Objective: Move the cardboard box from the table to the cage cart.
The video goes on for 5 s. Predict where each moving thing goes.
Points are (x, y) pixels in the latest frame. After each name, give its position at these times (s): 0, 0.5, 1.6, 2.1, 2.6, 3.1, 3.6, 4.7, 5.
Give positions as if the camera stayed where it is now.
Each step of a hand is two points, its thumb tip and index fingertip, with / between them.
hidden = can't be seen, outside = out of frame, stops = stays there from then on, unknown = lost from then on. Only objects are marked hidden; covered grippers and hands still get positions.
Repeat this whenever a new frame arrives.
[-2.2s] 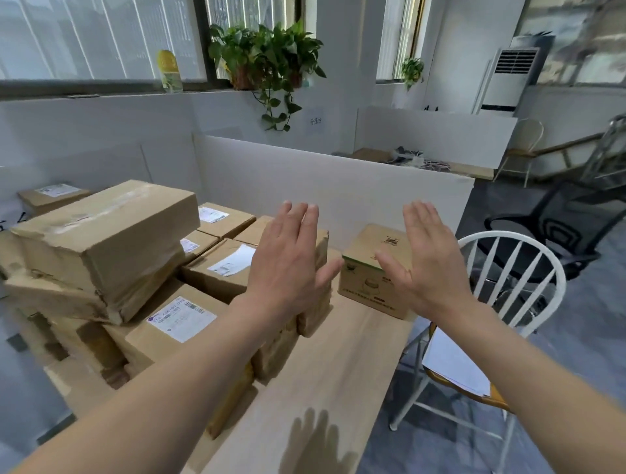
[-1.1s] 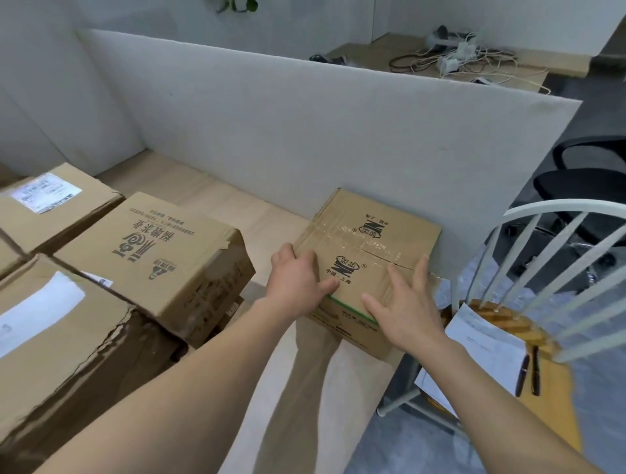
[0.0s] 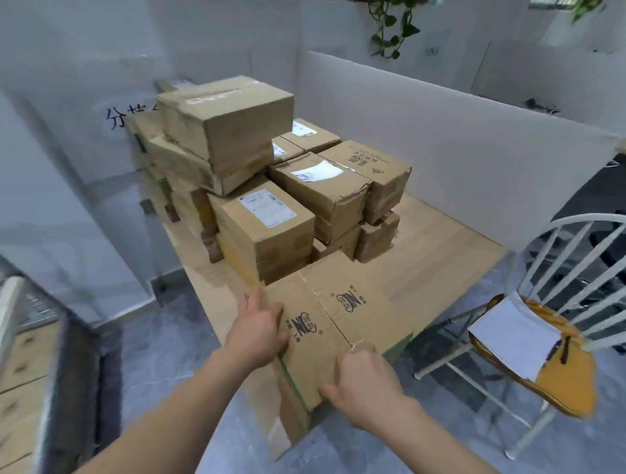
square cardboard box with black logos and green edge: (331, 327) (308, 332) (216, 386) outside hidden hidden hidden outside outside
left hand: (291, 324)/(282, 308) (289, 345)/(262, 317) (191, 437)/(132, 402) outside unknown
right hand: (325, 381)/(347, 364) (339, 346)/(346, 301) (238, 399)/(242, 342) outside outside unknown

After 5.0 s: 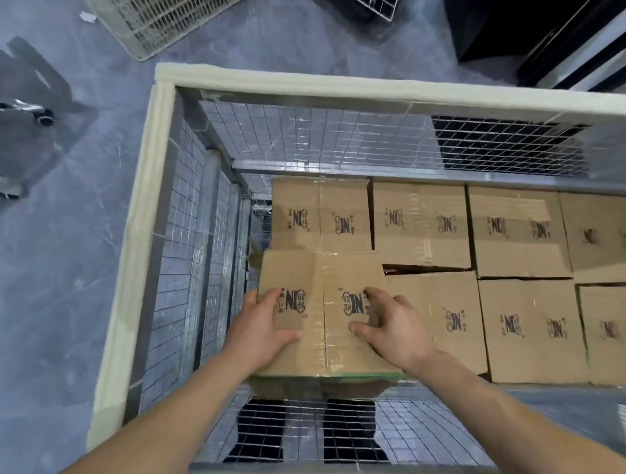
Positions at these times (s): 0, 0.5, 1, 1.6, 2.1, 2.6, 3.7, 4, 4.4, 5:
square cardboard box with black logos and green edge: (325, 318) (323, 305) (329, 319) (329, 322) (328, 350) stops
left hand: (304, 331)/(279, 284) (301, 321)/(278, 271) (282, 324)/(294, 289) (302, 318)/(298, 285) unknown
right hand: (352, 325)/(368, 285) (352, 315)/(367, 274) (372, 316)/(360, 285) (376, 315)/(376, 287) unknown

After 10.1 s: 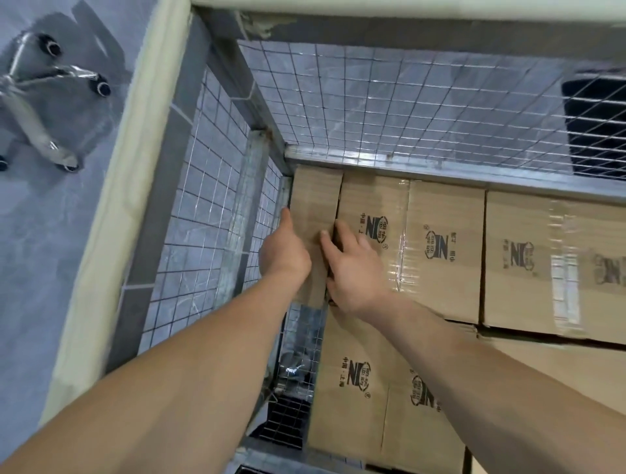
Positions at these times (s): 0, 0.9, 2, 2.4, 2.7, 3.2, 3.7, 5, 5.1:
plain taped cardboard box: (313, 230) (270, 241) stops

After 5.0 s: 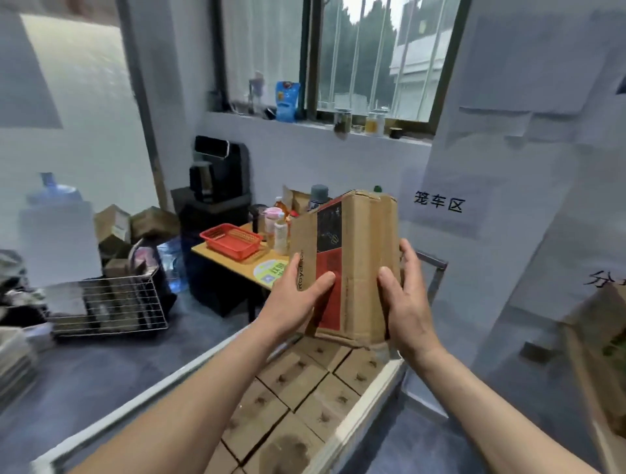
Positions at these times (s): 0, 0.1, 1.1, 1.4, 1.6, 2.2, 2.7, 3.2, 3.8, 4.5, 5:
flat cardboard box with red and black label: (344, 269) (290, 265) (144, 442) outside outside outside outside outside outside hidden hidden
left hand: (337, 270)/(299, 248) (290, 268)/(261, 253) (136, 447)/(128, 442) outside outside outside outside outside (170, 418)/(152, 396) (348, 242)/(329, 209) outside/(585, 165)
right hand: (379, 266)/(393, 238) (325, 262)/(328, 247) (158, 431)/(157, 421) outside outside outside outside outside (188, 409)/(194, 384) (382, 249)/(402, 215) outside

